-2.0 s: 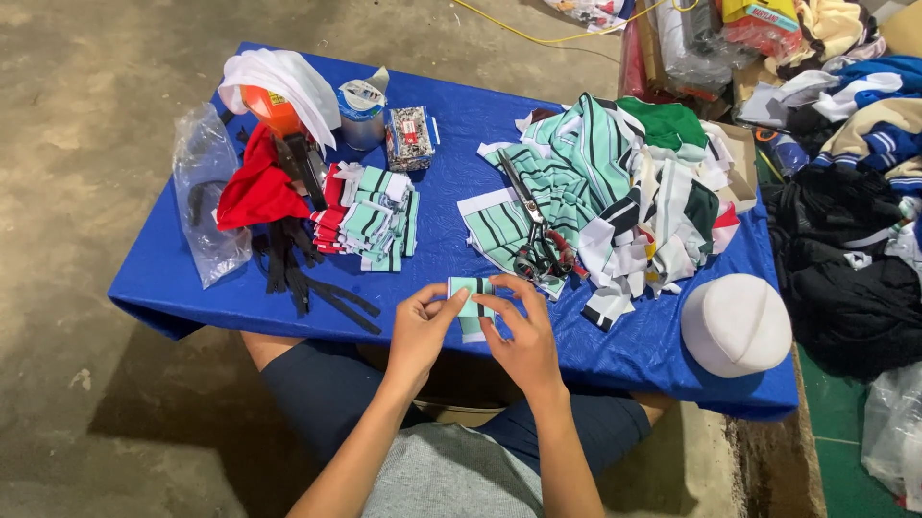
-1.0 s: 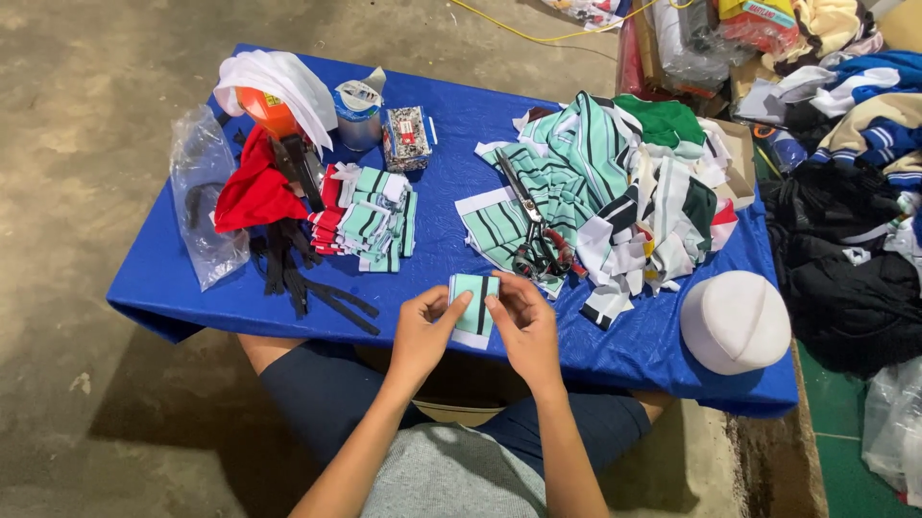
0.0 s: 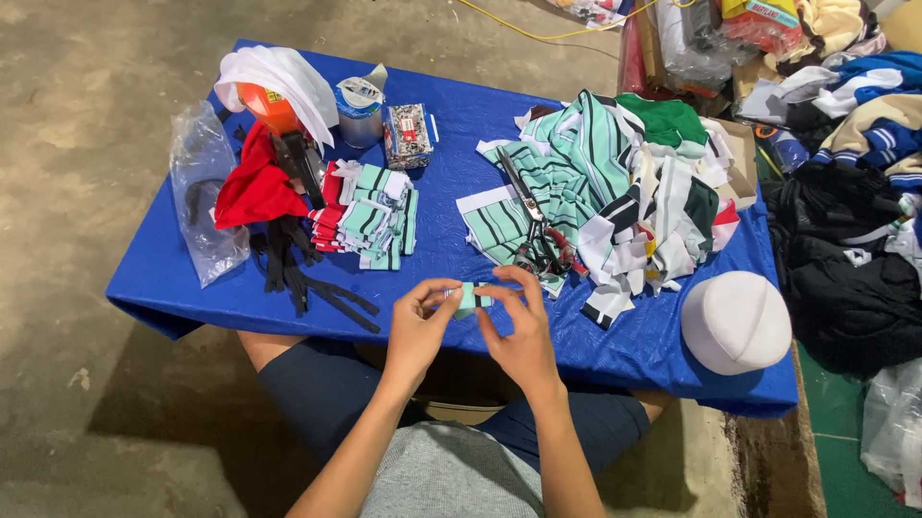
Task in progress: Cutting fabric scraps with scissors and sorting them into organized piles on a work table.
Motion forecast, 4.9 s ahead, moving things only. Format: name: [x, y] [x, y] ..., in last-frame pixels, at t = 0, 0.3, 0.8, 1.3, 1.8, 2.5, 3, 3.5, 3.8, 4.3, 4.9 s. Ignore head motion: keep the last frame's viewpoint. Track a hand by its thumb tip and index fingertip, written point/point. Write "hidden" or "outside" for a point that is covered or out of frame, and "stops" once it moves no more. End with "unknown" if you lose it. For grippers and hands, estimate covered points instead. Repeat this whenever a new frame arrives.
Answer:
small mint striped fabric strip: [467, 298] [470, 298] [473, 308] [471, 300] [478, 298] [466, 297] [474, 295] [471, 303] [460, 286] [398, 201] [396, 192]
left hand: [461, 294]/[465, 283] [467, 296]/[470, 284] [469, 296]/[471, 299] [457, 286]/[457, 281] [477, 300]/[475, 288] [465, 299]/[462, 288] [473, 306]/[471, 285] [471, 302]/[475, 288] [449, 283]/[446, 268] [401, 251]/[382, 229] [396, 239]/[372, 206]
right hand: [479, 308]/[474, 291] [479, 302]/[477, 295] [486, 306]/[496, 278] [480, 307]/[474, 296] [484, 302]/[486, 297] [473, 311]/[478, 289] [479, 302]/[481, 292] [479, 303]/[481, 291] [470, 286]/[469, 276] [406, 192]/[414, 188] [382, 195]/[393, 193]

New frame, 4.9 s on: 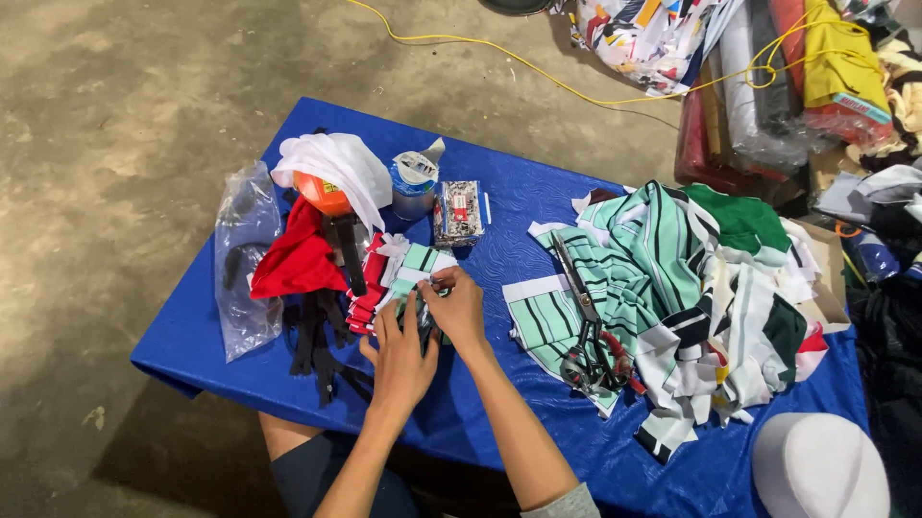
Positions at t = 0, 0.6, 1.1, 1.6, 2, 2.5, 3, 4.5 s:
large scissors with wrapped handles: [591, 319] [586, 319] [583, 315] [584, 317] [560, 330] [466, 260] stops
large mint striped fabric: [617, 276] [617, 276] [617, 276] [617, 276] [617, 276] [617, 276] [604, 285] [587, 303]
left hand: [433, 336]/[412, 298] [492, 335]/[490, 311] [551, 348]/[534, 321] [551, 343]/[537, 308] [543, 346]/[535, 307] [546, 340]/[535, 306] [547, 337]/[536, 304] [548, 275]/[531, 248]
right hand: [423, 283]/[435, 280] [568, 353]/[568, 355] [575, 360]/[592, 350] [578, 357]/[594, 356] [558, 351]/[552, 345] [448, 295]/[467, 291] [562, 331]/[573, 325] [527, 395]/[565, 360]

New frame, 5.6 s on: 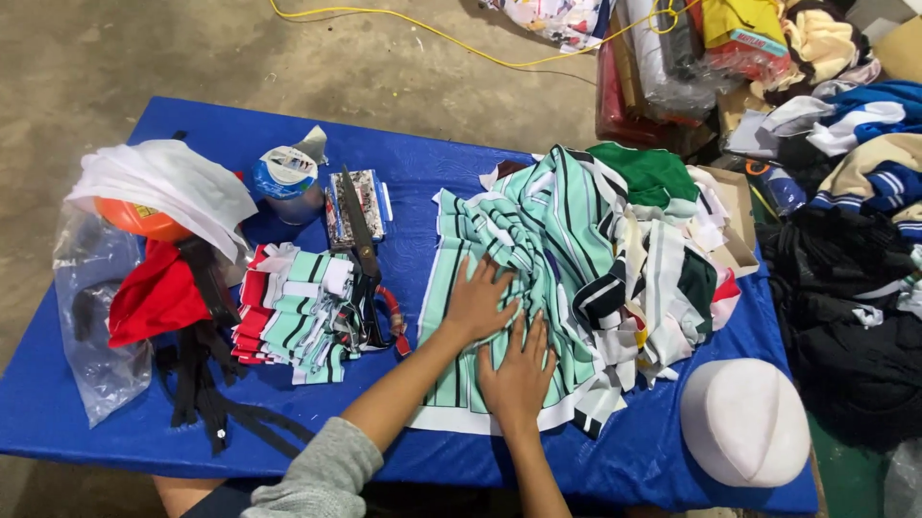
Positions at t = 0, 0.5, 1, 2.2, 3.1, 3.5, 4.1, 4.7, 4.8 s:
left hand: [521, 299]/[514, 271] [484, 273]/[473, 234] [477, 267]/[464, 231] [478, 265]/[463, 253] [478, 270]/[469, 247] [477, 270]/[468, 246] [478, 250]/[461, 219] [474, 256]/[456, 223] [478, 243]/[459, 217]
right hand: [486, 347]/[522, 311] [485, 346]/[522, 312] [484, 348]/[521, 312] [484, 348]/[520, 315] [484, 349]/[519, 316] [484, 349]/[520, 316] [477, 349]/[515, 313] [422, 368]/[454, 317] [423, 373]/[448, 321]

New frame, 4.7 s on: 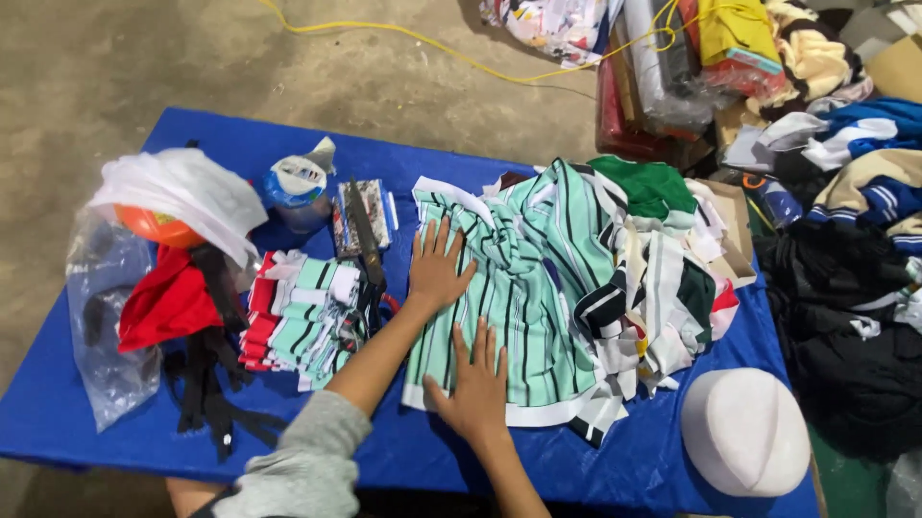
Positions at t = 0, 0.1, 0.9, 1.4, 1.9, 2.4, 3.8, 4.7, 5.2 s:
large scissors with wrapped handles: [373, 269] [373, 269] [373, 269] [373, 269] [373, 269] [375, 271] [517, 297] [474, 370] [473, 349]
large mint striped fabric: [511, 291] [510, 289] [522, 281] [521, 274] [517, 274] [517, 274] [517, 274] [532, 262] [534, 268]
left hand: [476, 263]/[459, 230] [480, 251]/[462, 225] [505, 295]/[489, 257] [498, 277]/[477, 252] [442, 390]/[425, 350] [436, 406]/[432, 386] [451, 335]/[448, 316] [461, 246]/[458, 244] [477, 213]/[472, 212]
right hand: [425, 373]/[457, 323] [427, 378]/[451, 327] [463, 364]/[483, 324] [473, 361]/[492, 320] [439, 345]/[434, 344] [354, 316]/[379, 326] [538, 309]/[508, 329] [502, 386]/[463, 419] [499, 367]/[458, 400]

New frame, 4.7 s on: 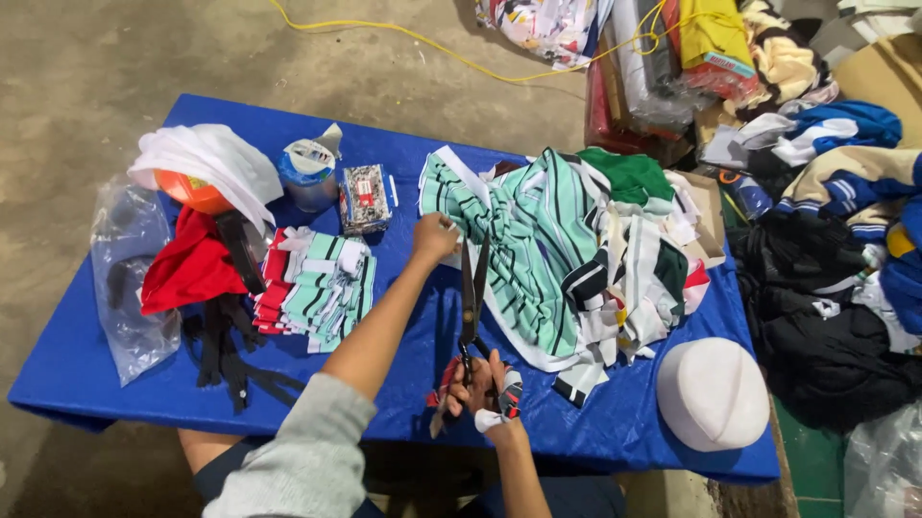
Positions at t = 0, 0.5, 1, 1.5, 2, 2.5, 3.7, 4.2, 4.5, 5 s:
large scissors with wrapped handles: [468, 335] [468, 315] [452, 330] [463, 326] [461, 332] [460, 336] [493, 376] [538, 261] [559, 235] [519, 231]
left hand: [456, 232]/[453, 230] [471, 199]/[467, 199] [446, 220]/[443, 222] [443, 249]/[439, 252] [430, 267]/[434, 259] [445, 232]/[456, 214] [455, 216]/[455, 220] [454, 253]/[445, 223] [460, 258]/[451, 217] [480, 237]/[472, 206]
right hand: [494, 351]/[458, 381] [491, 333]/[453, 363] [469, 348]/[442, 379] [471, 338]/[456, 370] [459, 344]/[457, 379] [459, 345]/[457, 379] [535, 411]/[515, 398] [565, 268]/[539, 287] [578, 244]/[550, 267] [531, 238]/[505, 259]

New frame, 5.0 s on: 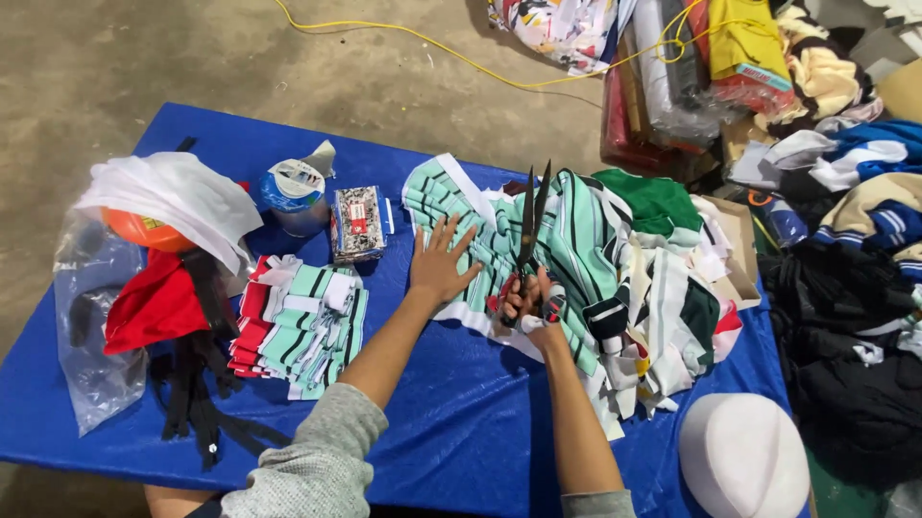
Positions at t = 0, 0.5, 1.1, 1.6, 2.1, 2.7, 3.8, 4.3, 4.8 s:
large scissors with wrapped handles: [526, 255] [524, 246] [492, 359] [464, 414] [453, 425] [443, 414] stops
large mint striped fabric: [519, 256] [503, 234] [497, 246] [503, 248] [502, 252] [497, 253] stops
left hand: [483, 261]/[475, 225] [459, 249]/[446, 208] [419, 304]/[408, 300] [417, 265]/[402, 251] [427, 301]/[408, 281] [407, 319]/[403, 304] [412, 321]/[408, 315] stops
right hand: [539, 263]/[510, 284] [524, 256]/[510, 277] [514, 374]/[491, 402] [483, 430]/[466, 464] [473, 433]/[452, 474] [451, 428]/[445, 465] [428, 435]/[445, 469] stops

